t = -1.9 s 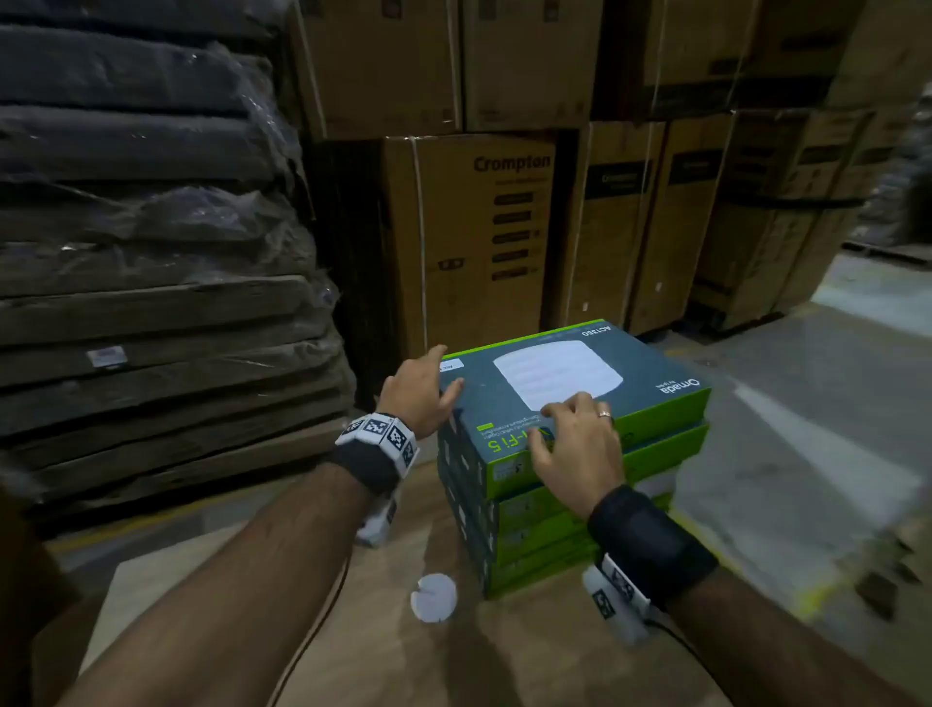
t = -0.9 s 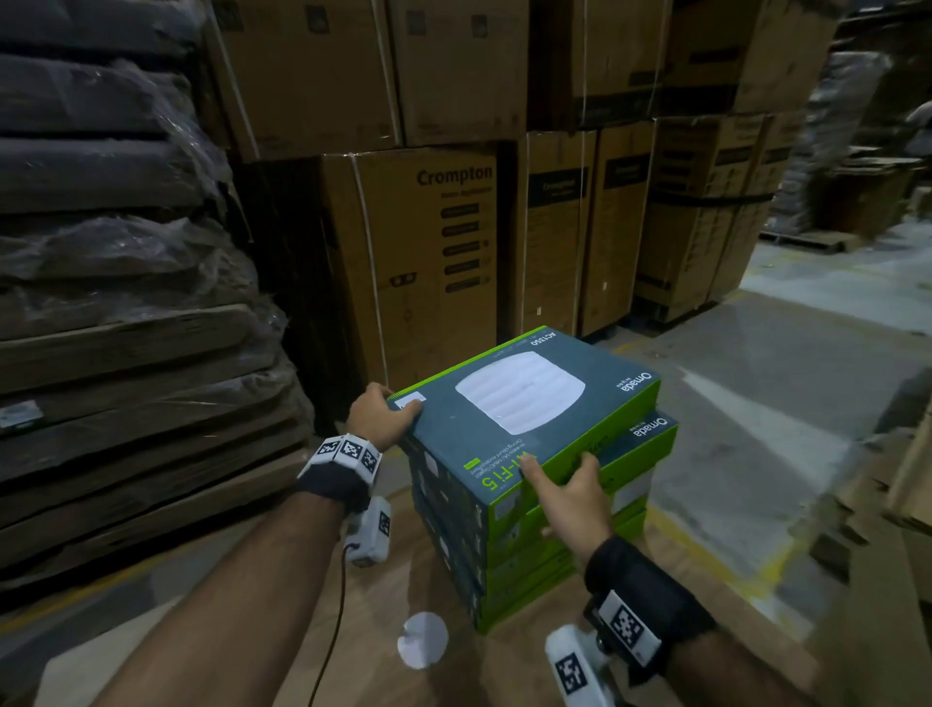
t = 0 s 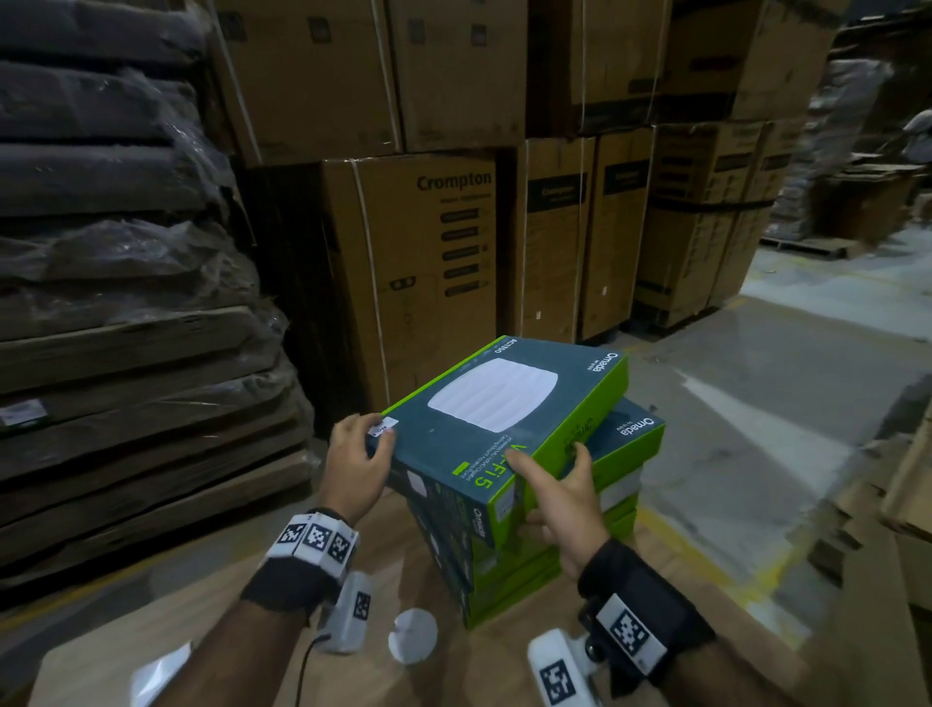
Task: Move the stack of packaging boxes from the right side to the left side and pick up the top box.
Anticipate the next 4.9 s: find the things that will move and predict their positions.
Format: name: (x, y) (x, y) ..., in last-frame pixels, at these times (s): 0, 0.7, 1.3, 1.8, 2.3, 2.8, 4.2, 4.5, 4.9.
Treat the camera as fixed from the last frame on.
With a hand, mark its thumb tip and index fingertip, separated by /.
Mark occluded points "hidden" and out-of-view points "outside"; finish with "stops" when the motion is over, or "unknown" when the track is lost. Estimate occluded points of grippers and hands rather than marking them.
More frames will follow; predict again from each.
teal and green Omada Wi-Fi box: (499, 418) (496, 424) (493, 441) (491, 438) (478, 439) (461, 451) (291, 450) (281, 491) (292, 573)
left hand: (389, 430)/(384, 421) (460, 555)/(459, 458) (407, 538)/(406, 473) (376, 548)/(387, 479) (421, 539)/(436, 463) (397, 526)/(422, 456) (95, 613)/(115, 471) (167, 613)/(115, 515) (216, 679)/(153, 609)
right hand: (509, 452)/(570, 436) (496, 458)/(505, 479) (549, 415)/(549, 433) (546, 430)/(552, 448) (525, 446)/(527, 450) (615, 421)/(585, 434) (379, 472)/(385, 370) (357, 521)/(376, 411) (378, 598)/(375, 504)

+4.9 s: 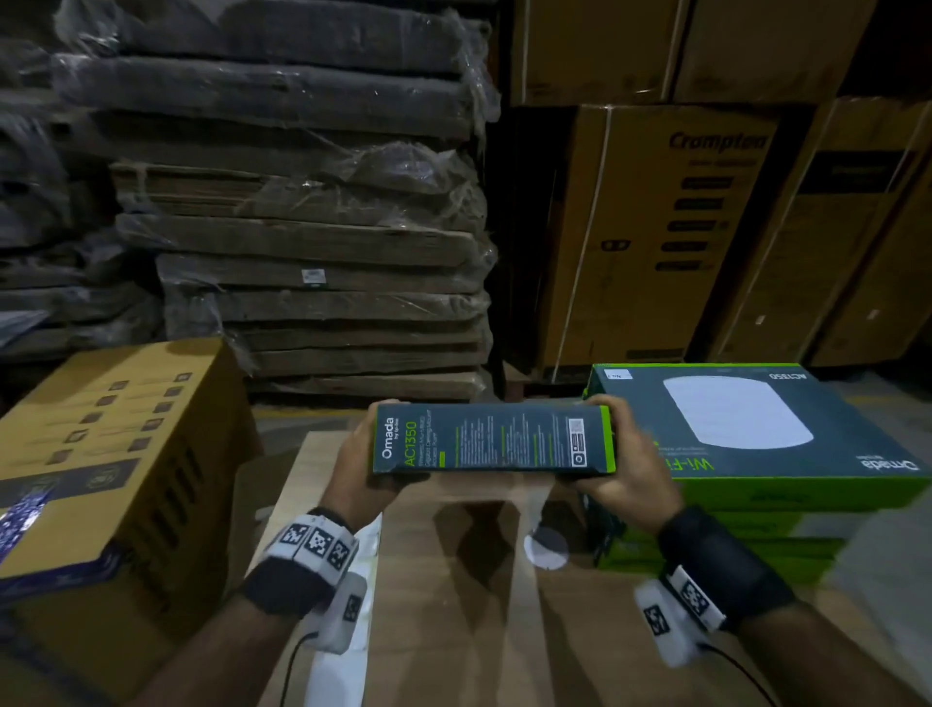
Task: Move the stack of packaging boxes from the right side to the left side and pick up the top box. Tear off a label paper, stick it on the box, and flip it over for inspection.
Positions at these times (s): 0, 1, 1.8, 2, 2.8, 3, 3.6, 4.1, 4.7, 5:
teal and green Omada Wi-Fi box: (492, 439) (498, 527) (498, 565) stops
strip of white labels: (349, 620) (349, 620) (349, 620) (349, 620) (337, 603) (331, 602) (320, 593) (311, 587) (314, 569) (313, 564)
left hand: (433, 481)/(409, 415) (424, 598)/(421, 521) (424, 691)/(447, 602) (414, 689)/(440, 607) outside outside/(283, 706) outside (300, 687)/(304, 697) (326, 657)/(332, 663) (326, 650)/(333, 660)
right hand: (562, 483)/(582, 409) (567, 598)/(576, 515) (574, 681)/(561, 597) (579, 694)/(556, 608) (358, 679)/(351, 672) (352, 705)/(356, 683) outside (353, 681)/(343, 675) (345, 658)/(333, 647) (344, 663)/(324, 651)

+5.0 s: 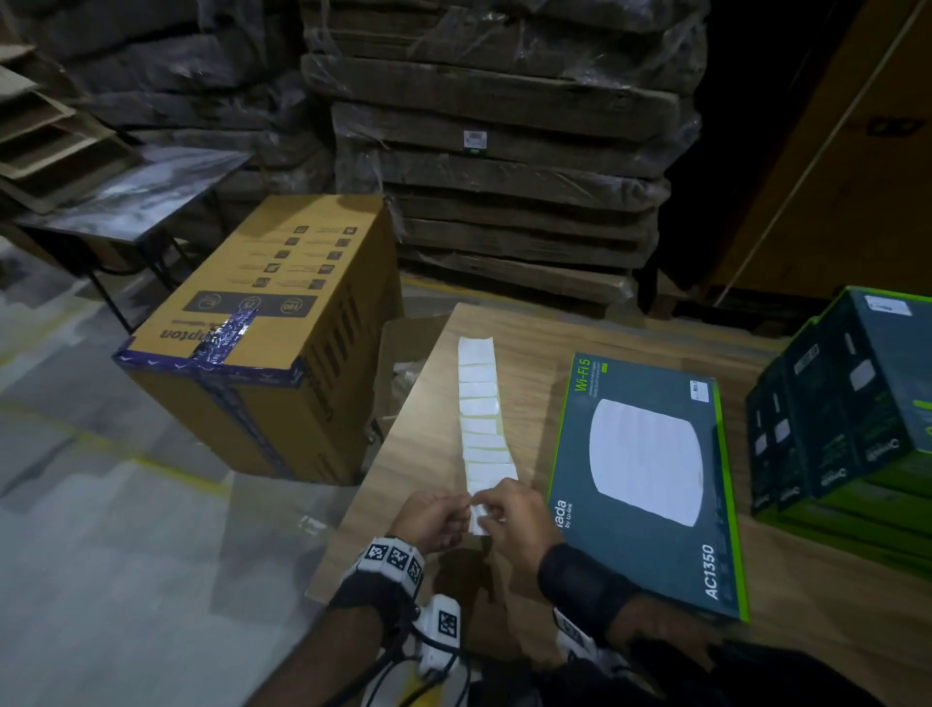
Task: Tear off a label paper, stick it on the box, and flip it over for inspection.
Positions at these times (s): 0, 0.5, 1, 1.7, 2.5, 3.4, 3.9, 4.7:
strip of white labels: (482, 427) (485, 427) (475, 420) (477, 416) (485, 418) (483, 417) (497, 416) (433, 433)
left hand: (467, 499)/(473, 509) (471, 500)/(471, 509) (464, 493)/(463, 504) (466, 509)/(467, 492) (465, 511)/(459, 484) (459, 513)/(457, 488) (478, 483)/(482, 511) (438, 501)/(449, 520)
right hand: (483, 515)/(466, 499) (475, 513)/(465, 504) (471, 511)/(469, 511) (476, 512)/(473, 516) (486, 508)/(485, 518) (482, 499)/(485, 509) (488, 497)/(484, 505) (509, 489)/(505, 498)

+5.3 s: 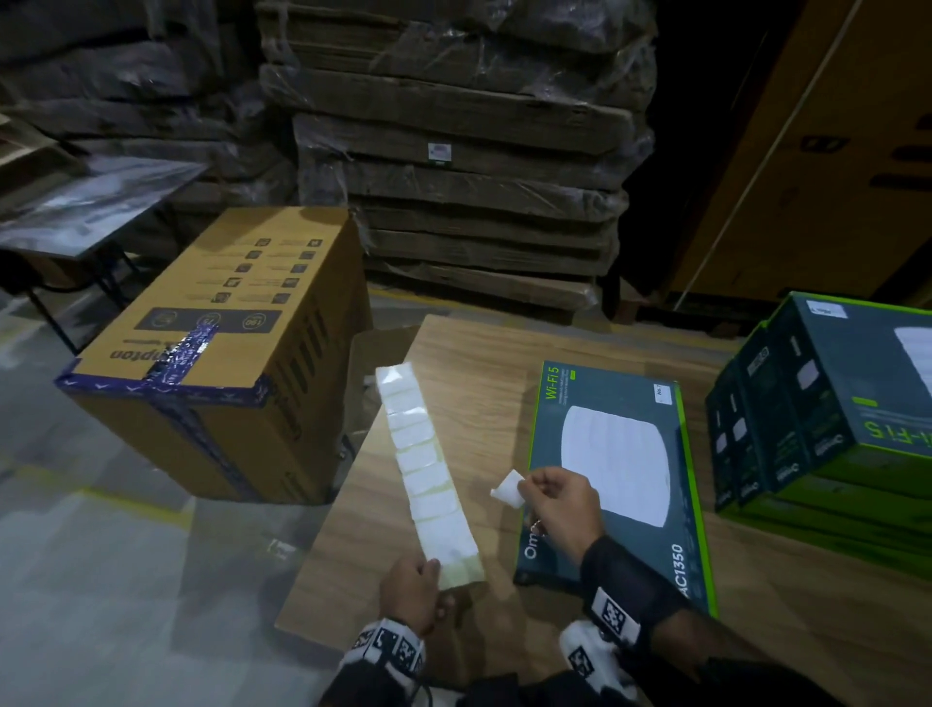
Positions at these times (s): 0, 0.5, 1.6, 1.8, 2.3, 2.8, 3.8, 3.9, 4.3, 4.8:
teal and green Omada Wi-Fi box: (615, 480) (615, 480) (615, 480) (615, 480) (607, 481) (642, 470) (655, 400) (649, 397) stops
strip of white labels: (425, 471) (457, 481) (467, 451) stops
single white label sticker: (510, 490) (534, 513) (592, 564) (606, 562) (683, 556) (748, 509) (808, 330) (794, 338) (734, 362) (737, 343)
left hand: (433, 560)/(440, 579) (472, 528)/(454, 546) (582, 515)/(586, 534) (586, 515)/(580, 522) (553, 532)/(524, 546) (579, 470)/(575, 440) (669, 393)/(655, 299) (665, 386)/(653, 294) (681, 385)/(667, 290) (677, 392)/(676, 299)
right hand: (523, 486)/(524, 493) (542, 520)/(544, 520) (589, 572)/(593, 568) (611, 572)/(601, 551) (687, 573)/(686, 543) (742, 526)/(742, 483) (801, 330)/(805, 300) (788, 335)/(796, 308) (721, 356)/(733, 335) (726, 342)/(733, 317)

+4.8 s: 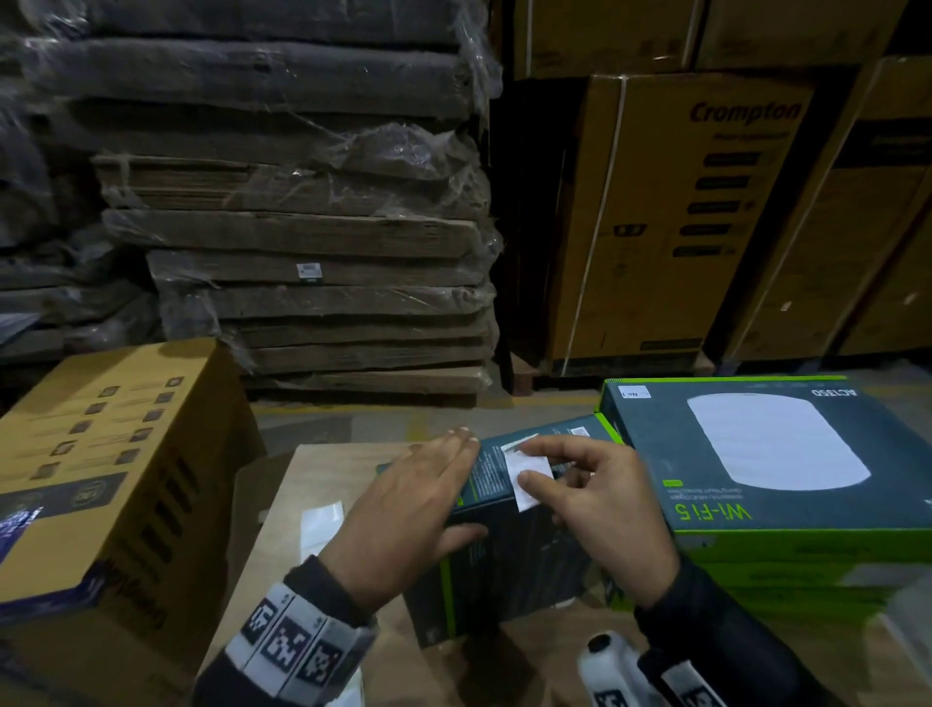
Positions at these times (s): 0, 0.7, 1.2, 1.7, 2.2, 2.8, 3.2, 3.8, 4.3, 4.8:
teal and green Omada Wi-Fi box: (492, 525) (494, 533) (497, 532) (499, 533) (501, 535) (503, 536) stops
left hand: (490, 533)/(477, 433) (492, 527)/(510, 455) (490, 527)/(511, 448) (484, 544)/(509, 464) (493, 527)/(510, 442) (495, 517)/(513, 434) (524, 526)/(515, 434) (526, 514)/(509, 445) (521, 506)/(506, 467) (516, 509)/(505, 456)
right hand: (520, 474)/(517, 451) (509, 488)/(510, 453) (512, 491)/(513, 456) (508, 492)/(507, 458) (521, 508)/(537, 457) (523, 507)/(554, 453) (520, 503)/(557, 433) (534, 501)/(521, 476) (532, 482)/(516, 467) (537, 487)/(526, 459)

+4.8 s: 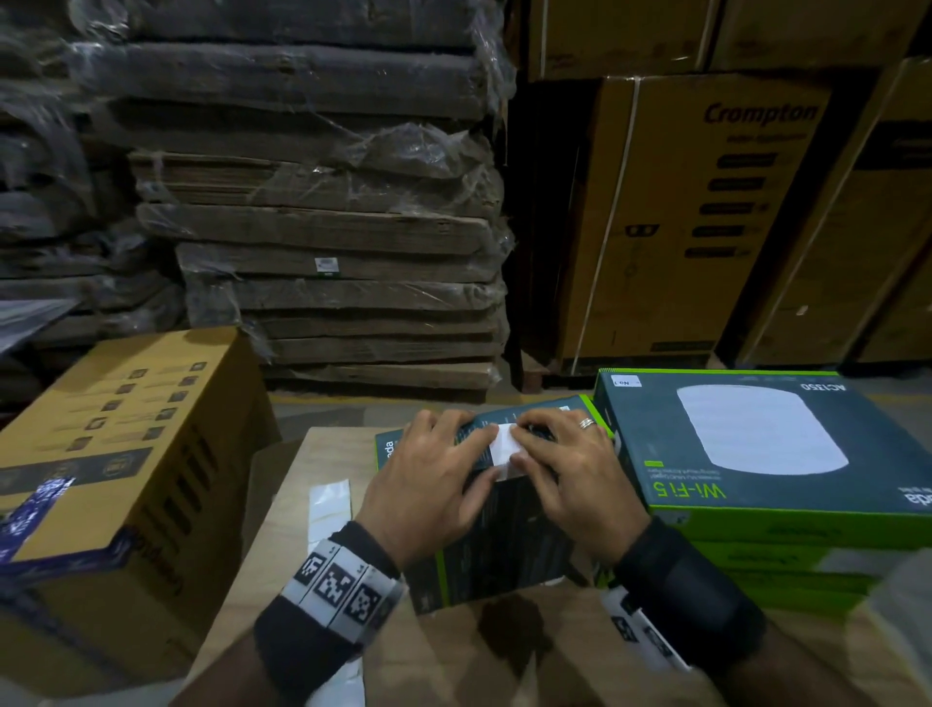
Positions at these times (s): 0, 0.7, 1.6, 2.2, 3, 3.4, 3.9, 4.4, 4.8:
teal and green Omada Wi-Fi box: (489, 504) (491, 507) (481, 506) (455, 515) (413, 528) (450, 549) (461, 555) (482, 550) (464, 556)
single white label sticker: (505, 450) (507, 449) (490, 457) (437, 477) (322, 466) hidden hidden hidden hidden
left hand: (497, 472)/(491, 428) (494, 467)/(485, 426) (482, 491)/(460, 404) (417, 513)/(428, 436) (451, 550)/(488, 465) (409, 549)/(441, 477) (400, 548)/(416, 484) (428, 568)/(419, 471) (412, 587)/(389, 494)
right hand: (518, 454)/(511, 431) (526, 457)/(523, 431) (523, 496)/(569, 388) (518, 548)/(528, 453) (484, 586)/(507, 502) (455, 623)/(476, 522) (561, 660)/(580, 581) (466, 613)/(486, 521) (493, 639)/(504, 503)

